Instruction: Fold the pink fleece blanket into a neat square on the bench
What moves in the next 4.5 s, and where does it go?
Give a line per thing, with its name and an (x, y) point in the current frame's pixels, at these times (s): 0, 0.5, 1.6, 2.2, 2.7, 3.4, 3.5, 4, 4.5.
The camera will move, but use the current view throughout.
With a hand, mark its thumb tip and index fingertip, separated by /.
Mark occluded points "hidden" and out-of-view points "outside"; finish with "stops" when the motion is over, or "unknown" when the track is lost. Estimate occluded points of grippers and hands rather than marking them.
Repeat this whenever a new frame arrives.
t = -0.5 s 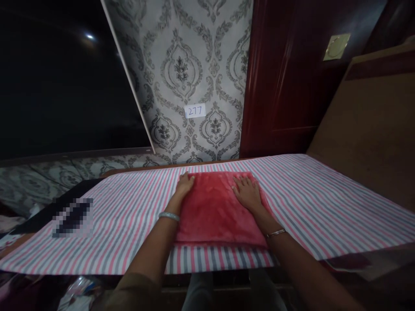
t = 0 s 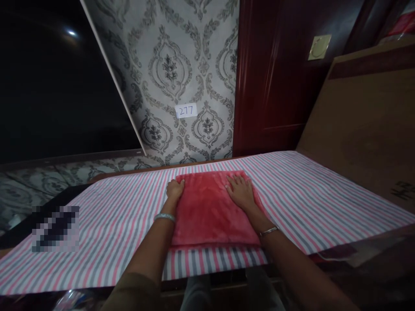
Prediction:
left hand: (183, 180)/(177, 183) (183, 180)/(182, 183) (179, 176)/(177, 177) (198, 184)/(192, 177) (198, 183)/(192, 176) (212, 201)/(208, 187) (212, 202)/(208, 188) (212, 202)/(208, 188) (203, 221)/(199, 205)
right hand: (227, 185)/(227, 176) (228, 186)/(228, 177) (228, 186)/(228, 177) (228, 186)/(228, 177) (232, 181)/(235, 174) (233, 182)/(235, 175) (233, 182)/(235, 175) (217, 209)/(215, 195) (218, 210)/(217, 195)

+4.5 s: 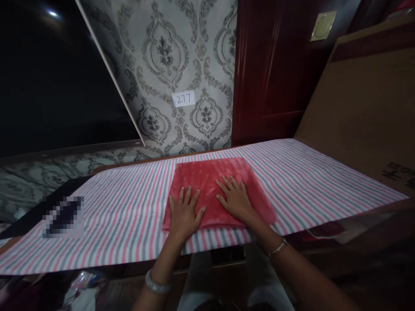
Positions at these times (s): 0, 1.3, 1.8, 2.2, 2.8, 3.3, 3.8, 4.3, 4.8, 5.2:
left hand: (204, 205)/(200, 190) (211, 213)/(210, 196) (209, 216)/(209, 201) (182, 207)/(178, 193) (178, 199)/(166, 192) (176, 201)/(167, 193) (176, 201)/(169, 193) (176, 203)/(169, 194) (176, 206)/(168, 193) (174, 207)/(167, 192)
right hand: (218, 195)/(216, 181) (234, 201)/(232, 187) (234, 201)/(232, 187) (253, 199)/(254, 185) (258, 194)/(260, 184) (260, 199)/(262, 184) (260, 199)/(260, 185) (262, 198)/(261, 186) (262, 201)/(262, 186) (261, 202)/(262, 186)

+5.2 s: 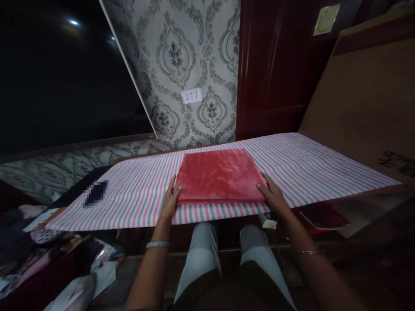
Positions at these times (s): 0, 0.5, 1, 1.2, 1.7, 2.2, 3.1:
pink fleece blanket: (219, 175) (217, 176) (216, 175) (215, 176) (219, 174) (220, 175) (210, 191)
left hand: (182, 185)/(176, 176) (182, 187)/(182, 180) (182, 187)/(182, 181) (181, 187)/(180, 181) (181, 187)/(179, 181) (182, 188)/(180, 181) (166, 194)/(166, 187)
right hand: (257, 183)/(259, 172) (257, 184)/(259, 174) (256, 185)/(260, 177) (256, 184)/(259, 177) (257, 186)/(259, 176) (256, 187)/(258, 178) (254, 207)/(261, 193)

